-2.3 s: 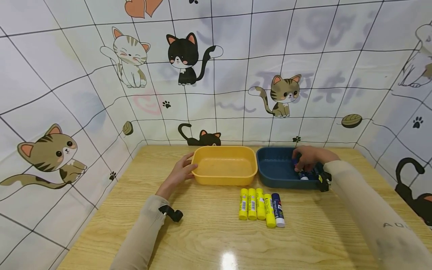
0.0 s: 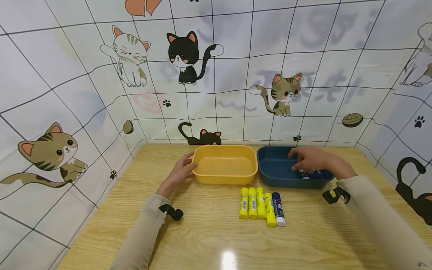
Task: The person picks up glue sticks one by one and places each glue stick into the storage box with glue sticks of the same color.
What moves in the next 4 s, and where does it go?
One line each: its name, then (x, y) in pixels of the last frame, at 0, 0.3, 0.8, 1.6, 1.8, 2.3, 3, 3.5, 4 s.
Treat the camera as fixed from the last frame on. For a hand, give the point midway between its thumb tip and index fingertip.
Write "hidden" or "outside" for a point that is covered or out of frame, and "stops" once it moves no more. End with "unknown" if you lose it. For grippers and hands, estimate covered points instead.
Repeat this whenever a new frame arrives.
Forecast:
right hand: (292, 164) (288, 173) (283, 186) (277, 196) (277, 198) (276, 203) stops

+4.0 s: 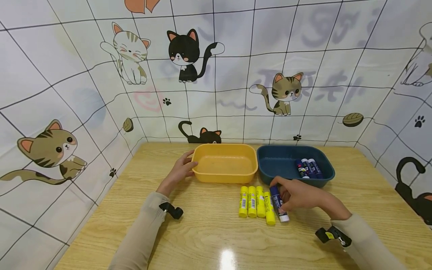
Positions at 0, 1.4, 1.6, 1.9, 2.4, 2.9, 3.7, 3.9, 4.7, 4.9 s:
dark blue glue stick: (279, 203) (279, 187) (281, 185) (285, 177) (290, 164) (293, 154) (296, 156) (295, 159) (294, 164) (295, 164)
right hand: (276, 200) (277, 183) (279, 180) (283, 172) (288, 158) (291, 150) (293, 153) (292, 155) (292, 161) (293, 161)

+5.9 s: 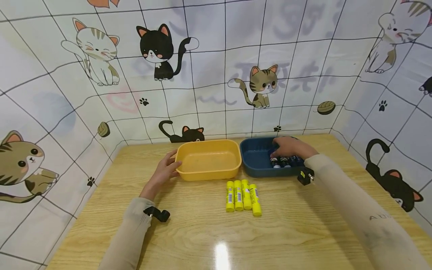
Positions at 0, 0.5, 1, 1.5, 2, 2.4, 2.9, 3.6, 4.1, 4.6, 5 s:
yellow glue stick: (255, 200) (255, 200) (255, 200) (255, 200) (255, 200) (255, 200) (256, 200) (257, 196) (258, 194) (259, 192) (258, 189)
right hand: (274, 149) (278, 155) (269, 174) (262, 184) (257, 189) (254, 193) (254, 195) (256, 193) (258, 193) (258, 189) (257, 186)

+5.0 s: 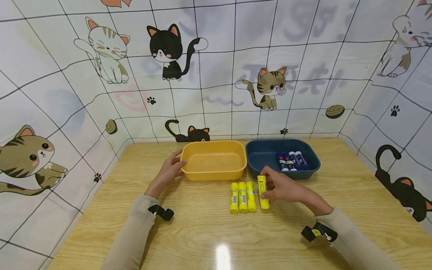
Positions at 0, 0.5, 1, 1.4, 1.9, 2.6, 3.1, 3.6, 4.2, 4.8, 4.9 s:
yellow glue stick: (263, 192) (261, 183) (250, 167) (245, 160) (239, 154) (234, 155) (234, 158) (237, 162) stops
right hand: (262, 189) (261, 180) (250, 164) (246, 155) (240, 149) (235, 150) (233, 151) (235, 154) (234, 157) (230, 151) (230, 150)

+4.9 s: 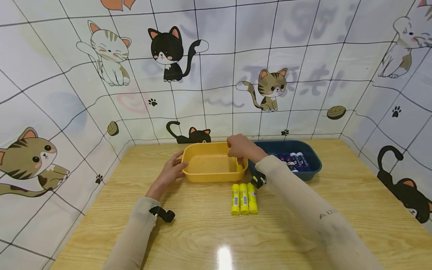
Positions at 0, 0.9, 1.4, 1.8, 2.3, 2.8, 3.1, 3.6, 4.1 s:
right hand: (231, 152) (250, 180) (253, 189) (254, 191) stops

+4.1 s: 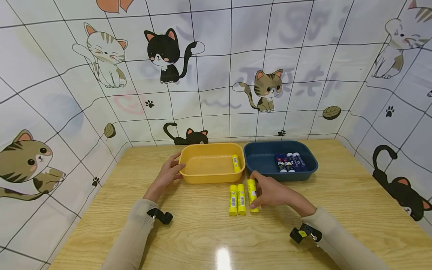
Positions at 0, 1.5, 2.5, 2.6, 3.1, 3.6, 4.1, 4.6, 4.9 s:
yellow glue stick: (253, 196) (253, 189) (239, 168) (236, 165) (224, 151) (225, 149) (226, 155) (228, 160) (227, 162)
right hand: (252, 194) (253, 186) (239, 164) (236, 162) (225, 149) (225, 146) (226, 152) (228, 155) (228, 156)

